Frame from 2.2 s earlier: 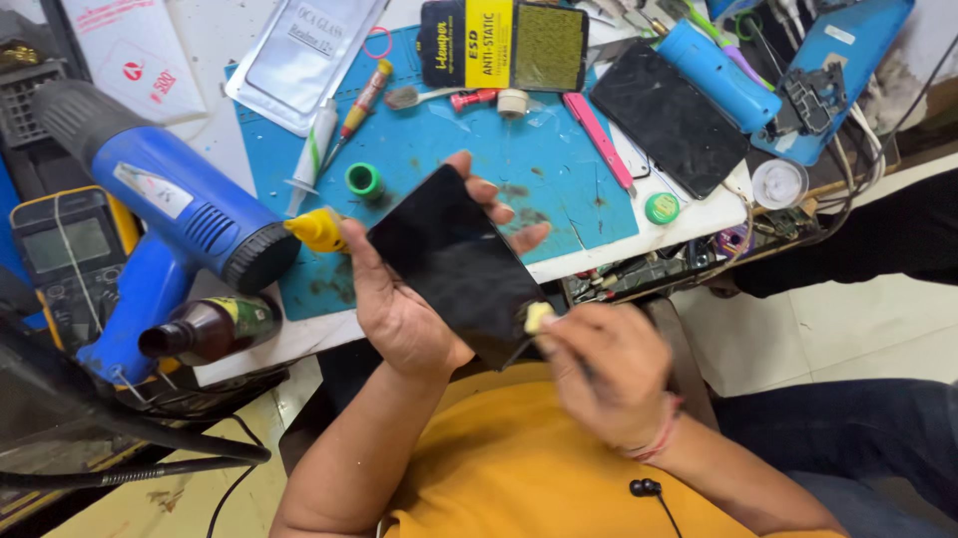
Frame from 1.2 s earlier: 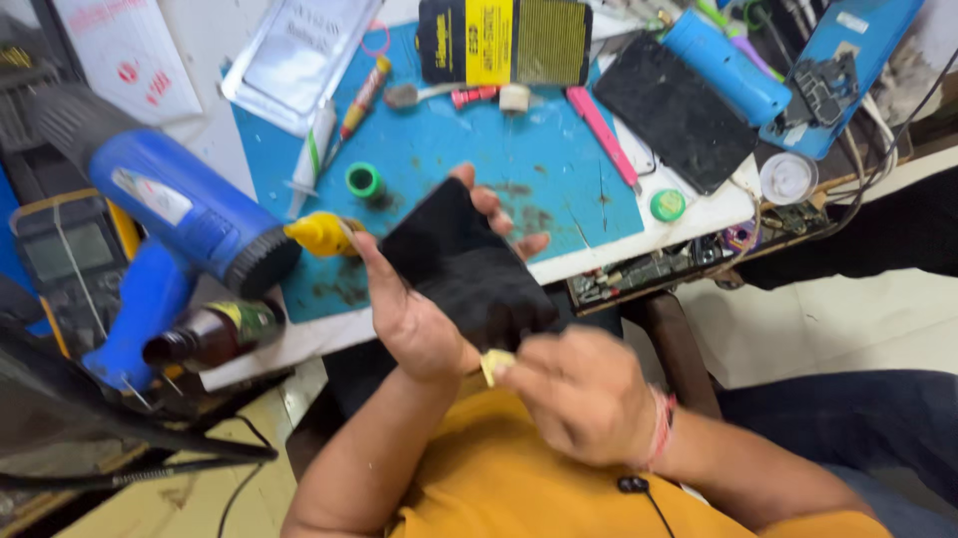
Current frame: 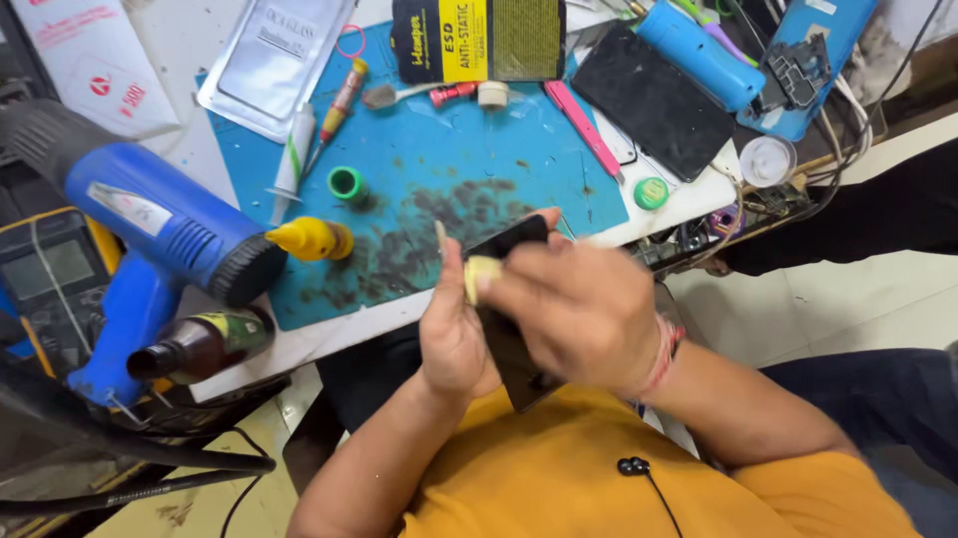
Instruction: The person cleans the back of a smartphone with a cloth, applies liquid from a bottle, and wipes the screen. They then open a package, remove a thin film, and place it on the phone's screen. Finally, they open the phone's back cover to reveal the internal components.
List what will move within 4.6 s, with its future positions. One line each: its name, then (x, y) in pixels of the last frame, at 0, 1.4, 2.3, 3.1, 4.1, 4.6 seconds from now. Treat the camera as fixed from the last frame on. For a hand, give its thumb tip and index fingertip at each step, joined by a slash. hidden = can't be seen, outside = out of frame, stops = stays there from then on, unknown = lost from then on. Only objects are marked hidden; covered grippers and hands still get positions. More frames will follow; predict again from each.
black smartphone: (512, 317) (507, 312) (504, 328) (488, 288) (538, 298) (536, 296)
small yellow cloth: (481, 278) (510, 274) (505, 279) (600, 353) (548, 272) (558, 265)
left hand: (442, 246)/(543, 225) (442, 284)/(542, 240) (426, 291)/(535, 243) (372, 239)/(478, 194) (439, 291)/(532, 243) (466, 328)/(538, 240)
right hand: (535, 305)/(504, 285) (522, 296)/(533, 300) (524, 305)/(524, 288) (607, 355)/(601, 341) (573, 296)/(559, 281) (558, 312)/(560, 310)

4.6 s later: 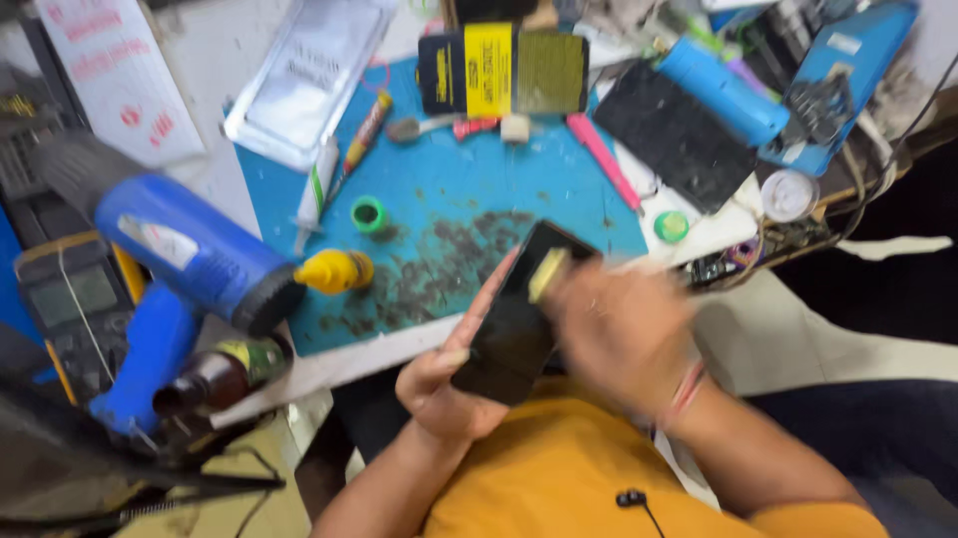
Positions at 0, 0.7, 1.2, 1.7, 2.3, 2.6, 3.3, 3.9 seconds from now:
small yellow cloth: (548, 275) (515, 369) (576, 269) (541, 294) (497, 331) (509, 284) (504, 315) (500, 341)
left hand: (448, 355)/(524, 252) (462, 359)/(511, 244) (452, 352)/(508, 248) (445, 354)/(513, 256) (419, 314)/(513, 264) (425, 320)/(518, 267) (417, 331)/(513, 267) (460, 360)/(501, 258)
right hand: (551, 324)/(552, 322) (541, 385)/(530, 378) (597, 283)/(596, 262) (556, 314)/(549, 298) (524, 453)/(500, 329) (528, 415)/(528, 267) (520, 525)/(457, 373) (536, 475)/(514, 326)

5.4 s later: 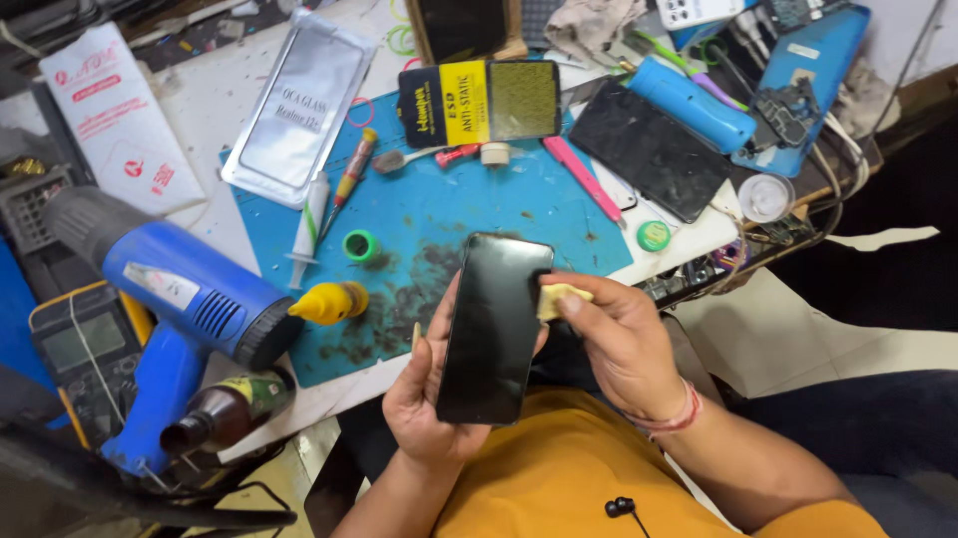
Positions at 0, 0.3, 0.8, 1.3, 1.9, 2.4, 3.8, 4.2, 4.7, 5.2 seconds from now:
black smartphone: (494, 329) (514, 347) (498, 372) (495, 345) (497, 376) (500, 378) (498, 376) (493, 370) (503, 382) (502, 379)
small yellow cloth: (558, 300) (560, 302) (498, 318) (464, 380) (496, 323) (494, 332) (516, 339) (480, 364) (484, 388) (487, 398)
left hand: (415, 338)/(469, 272) (399, 359)/(503, 297) (436, 356)/(500, 299) (439, 366)/(503, 304) (439, 379)/(502, 312) (449, 378)/(513, 329) (432, 374)/(514, 317) (437, 376)/(507, 311) (451, 366)/(527, 324) (446, 369)/(525, 326)
right hand: (566, 301)/(542, 280) (560, 304)/(544, 291) (496, 321)/(498, 301) (486, 386)/(471, 373) (520, 323)/(508, 313) (512, 330)/(495, 331) (529, 338)/(517, 328) (508, 376)/(497, 357) (507, 389)/(490, 378) (512, 394)/(483, 390)

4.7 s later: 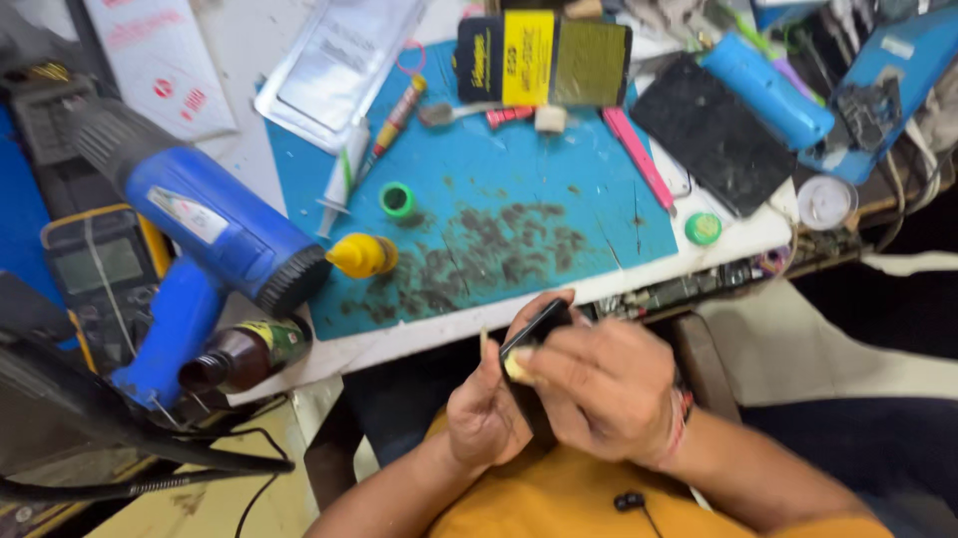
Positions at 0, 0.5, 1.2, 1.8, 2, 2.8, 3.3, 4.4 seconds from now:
black smartphone: (534, 359) (535, 356) (537, 358) (540, 384) (544, 387) (542, 370) (551, 385) (531, 351)
small yellow cloth: (518, 365) (521, 375) (512, 375) (544, 347) (544, 351) (517, 358) (576, 322) (525, 434)
left hand: (481, 339)/(562, 300) (477, 342)/(560, 302) (485, 335)/(567, 310) (485, 340)/(567, 307) (487, 341)/(572, 307) (478, 337)/(563, 306) (483, 342)/(571, 304) (444, 300)/(550, 268)
right hand: (541, 366)/(526, 354) (546, 373)/(519, 367) (542, 389)/(513, 372) (572, 360)/(549, 339) (574, 363)/(547, 346) (559, 381)/(533, 360) (600, 328)/(576, 313) (563, 462)/(527, 433)

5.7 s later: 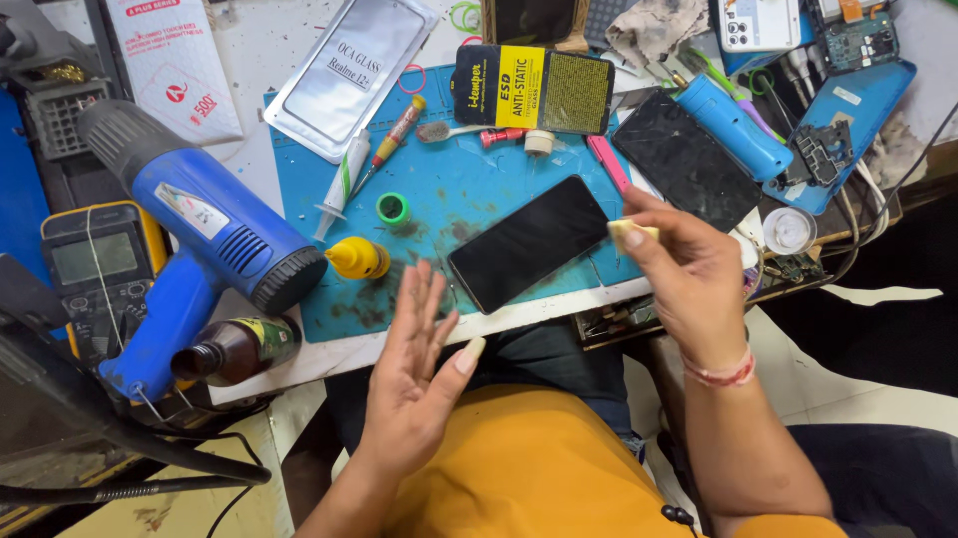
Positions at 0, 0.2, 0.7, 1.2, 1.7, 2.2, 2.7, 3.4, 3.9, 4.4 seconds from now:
small yellow cloth: (629, 233) (614, 286) (525, 373) (517, 370) (522, 381) (532, 368) (537, 376) (534, 372) (542, 380) (494, 334)
left hand: (464, 356)/(410, 270) (479, 370)/(458, 310) (505, 369)/(512, 343) (502, 375)/(494, 332) (529, 400)/(540, 377) (515, 387)/(496, 352) (520, 402)/(531, 371) (527, 379)/(540, 351) (525, 394)/(538, 371) (512, 400)/(482, 341)
right hand: (627, 236)/(625, 224) (627, 275)/(615, 261) (573, 345)/(547, 334) (553, 367)/(546, 345) (557, 375)/(545, 342) (561, 375)/(578, 349) (558, 404)/(552, 358) (550, 392)/(543, 367) (551, 390)/(546, 371) (497, 367)/(484, 324)

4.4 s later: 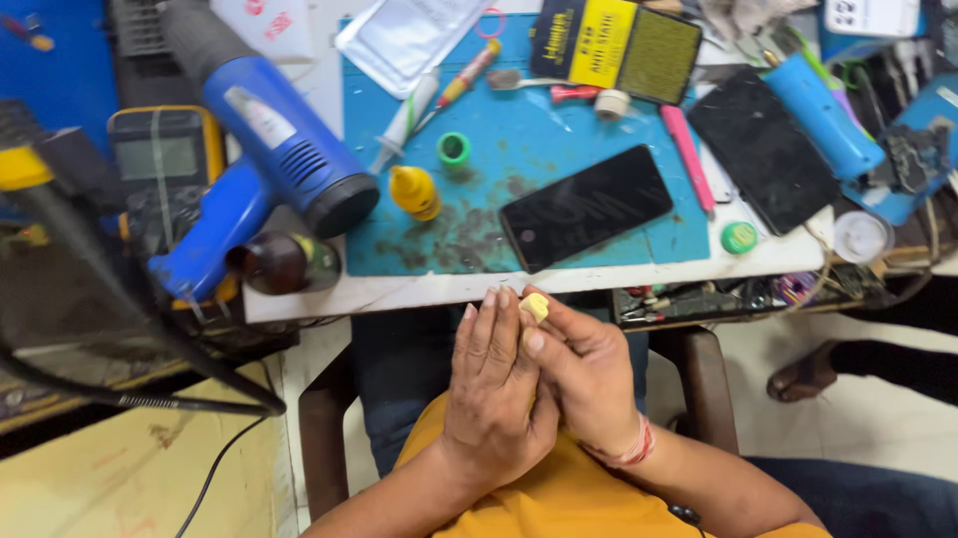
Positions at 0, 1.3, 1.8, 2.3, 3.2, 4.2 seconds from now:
small yellow cloth: (534, 306) (656, 283) (811, 347) (770, 355) (590, 170) (500, 218)
brown bottle with green label: (284, 263) (624, 296) (904, 332) (730, 360) (282, 261) (282, 261)
left hand: (546, 373)/(527, 308) (584, 297)/(618, 248) (822, 344)/(882, 307) (680, 380)/(692, 308) (343, 314)/(216, 325) (523, 290)/(449, 195)
right hand: (534, 339)/(525, 295) (662, 292)/(654, 277) (811, 362)/(803, 351) (802, 364)/(764, 345) (596, 179)/(587, 175) (539, 239)/(520, 225)

